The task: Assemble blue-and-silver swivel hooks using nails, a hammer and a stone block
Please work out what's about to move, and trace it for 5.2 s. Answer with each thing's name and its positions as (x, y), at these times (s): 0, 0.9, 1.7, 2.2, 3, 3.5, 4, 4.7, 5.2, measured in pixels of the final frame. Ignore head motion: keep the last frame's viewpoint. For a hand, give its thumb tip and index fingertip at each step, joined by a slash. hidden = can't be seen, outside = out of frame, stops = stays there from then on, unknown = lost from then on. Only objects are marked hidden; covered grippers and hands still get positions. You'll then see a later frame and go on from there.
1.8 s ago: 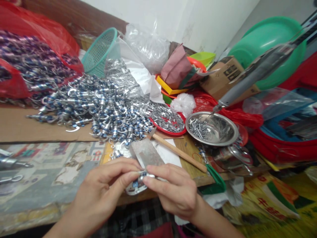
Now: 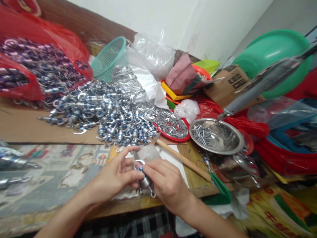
wooden-handled hammer: (180, 157) (180, 159) (195, 186) (182, 165) (191, 173) stops
blue-and-silver swivel hook: (144, 177) (144, 178) (144, 177) (54, 158) stops
blue-and-silver swivel hook: hidden hidden hidden (119, 176) (142, 160) (141, 161) (147, 171) (146, 178) (145, 178)
right hand: (148, 172)/(138, 168) (168, 154)/(167, 149) (178, 179)/(163, 163) (176, 145)/(171, 141) (173, 127)/(171, 128) (147, 160)/(144, 165) (152, 175)/(145, 167) (160, 188)/(148, 188) (150, 180)/(148, 178)

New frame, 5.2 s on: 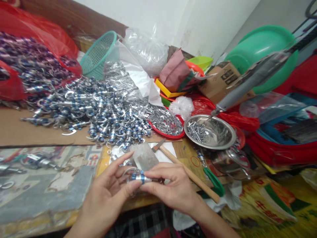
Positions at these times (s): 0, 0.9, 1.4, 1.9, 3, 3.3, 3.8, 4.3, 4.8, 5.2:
wooden-handled hammer: (185, 169) (185, 169) (185, 169) (185, 169) (182, 167) (177, 161) (180, 163) stops
blue-and-silver swivel hook: (141, 177) (139, 180) (139, 177) (140, 178) (140, 178) (141, 175) (143, 175) (138, 170) (142, 175) (137, 175)
left hand: (139, 176)/(132, 154) (139, 174)/(136, 147) (139, 174)/(137, 148) (140, 174)/(137, 148) (141, 174)/(140, 153) (141, 171)/(141, 171) (138, 173)/(145, 169) (137, 173)/(142, 159) (139, 174)/(140, 179) (140, 179)/(139, 165)
right hand: (143, 179)/(142, 177) (155, 144)/(154, 147) (143, 180)/(136, 181) (166, 163)/(159, 155) (175, 166)/(169, 150) (165, 140)/(161, 138) (171, 126)/(167, 126) (143, 170)/(146, 163) (153, 191)/(141, 186) (147, 180)/(138, 176)

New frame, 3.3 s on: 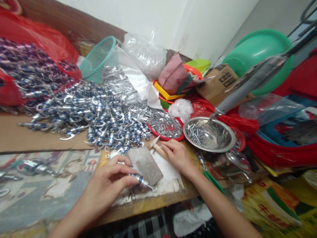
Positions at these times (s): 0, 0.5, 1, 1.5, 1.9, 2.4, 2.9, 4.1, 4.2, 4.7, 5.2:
blue-and-silver swivel hook: (140, 180) (143, 178) (136, 176) (139, 182) (136, 181) (135, 184) (133, 185) (136, 184) (136, 184) (132, 183) (136, 184)
left hand: (139, 176)/(140, 177) (136, 178)/(143, 174) (135, 178)/(140, 164) (137, 180)/(137, 185) (137, 185)/(137, 170) (129, 178)/(133, 160) (132, 188)/(125, 152) (135, 178)/(133, 148) stops
right hand: (164, 143)/(160, 141) (170, 128)/(166, 129) (141, 176)/(144, 168) (150, 197)/(139, 193) (145, 186)/(136, 182) (149, 196)/(133, 190) (140, 191)/(134, 187) (141, 170)/(139, 177) (140, 172)/(139, 178) (137, 188)/(132, 188) (159, 169)/(152, 160)

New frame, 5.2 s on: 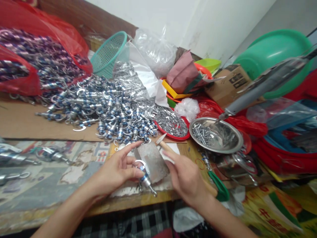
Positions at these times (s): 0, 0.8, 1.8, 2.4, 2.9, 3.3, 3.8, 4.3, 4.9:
wooden-handled hammer: (184, 165) (192, 179) (182, 161) stops
blue-and-silver swivel hook: (145, 177) (144, 177) (151, 169) (149, 171) (150, 174) (148, 172) (146, 178) stops
left hand: (146, 172)/(141, 144) (147, 171)/(139, 142) (145, 169)/(151, 165) (149, 172)/(155, 171) (148, 170)/(149, 176) (151, 177)/(147, 159) (148, 170)/(143, 153) (146, 170)/(140, 151) (146, 172)/(140, 151)
right hand: (167, 165)/(161, 156) (188, 185)/(174, 170) (174, 125)/(170, 125) (158, 169)/(148, 172) (161, 191)/(148, 185) (155, 181)/(149, 176) (172, 129)/(168, 128) (168, 135)/(165, 132) (153, 168)/(141, 166)

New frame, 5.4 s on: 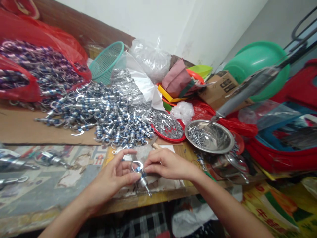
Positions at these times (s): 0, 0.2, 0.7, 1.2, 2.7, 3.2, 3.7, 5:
wooden-handled hammer: (178, 164) (178, 164) (178, 164) (190, 173) (179, 159) stops
right hand: (145, 170)/(144, 172) (141, 170)/(138, 171) (169, 159)/(167, 151) (191, 186)/(183, 168) (165, 126)/(166, 126) (167, 124)/(167, 124) (165, 129)/(169, 124) (155, 175)/(147, 166)

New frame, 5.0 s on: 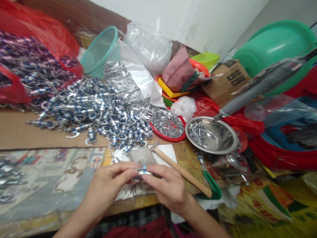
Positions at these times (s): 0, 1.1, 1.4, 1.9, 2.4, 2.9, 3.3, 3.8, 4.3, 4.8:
wooden-handled hammer: (179, 169) (179, 169) (179, 169) (179, 169) (179, 169) (179, 169) (179, 168) (183, 198) (174, 162) (176, 162)
blue-and-silver swivel hook: (144, 171) (139, 180) (139, 184) (137, 183) (137, 182) (137, 183) (138, 182) (137, 183) (140, 178) (146, 176)
left hand: (137, 169)/(141, 169) (137, 175)/(133, 154) (138, 178)/(135, 153) (138, 177)/(135, 150) (137, 177)/(136, 150) (136, 178)/(136, 150) (136, 177)/(135, 150) (137, 176)/(135, 150) (137, 175)/(138, 175) (139, 175)/(145, 177)
right hand: (150, 183)/(141, 177) (165, 136)/(161, 136) (164, 128)/(164, 127) (151, 175)/(142, 177) (138, 174)/(135, 177) (146, 166)/(141, 169) (170, 164)/(168, 159) (177, 195)/(159, 178) (164, 147)/(160, 142) (165, 126)/(166, 122)

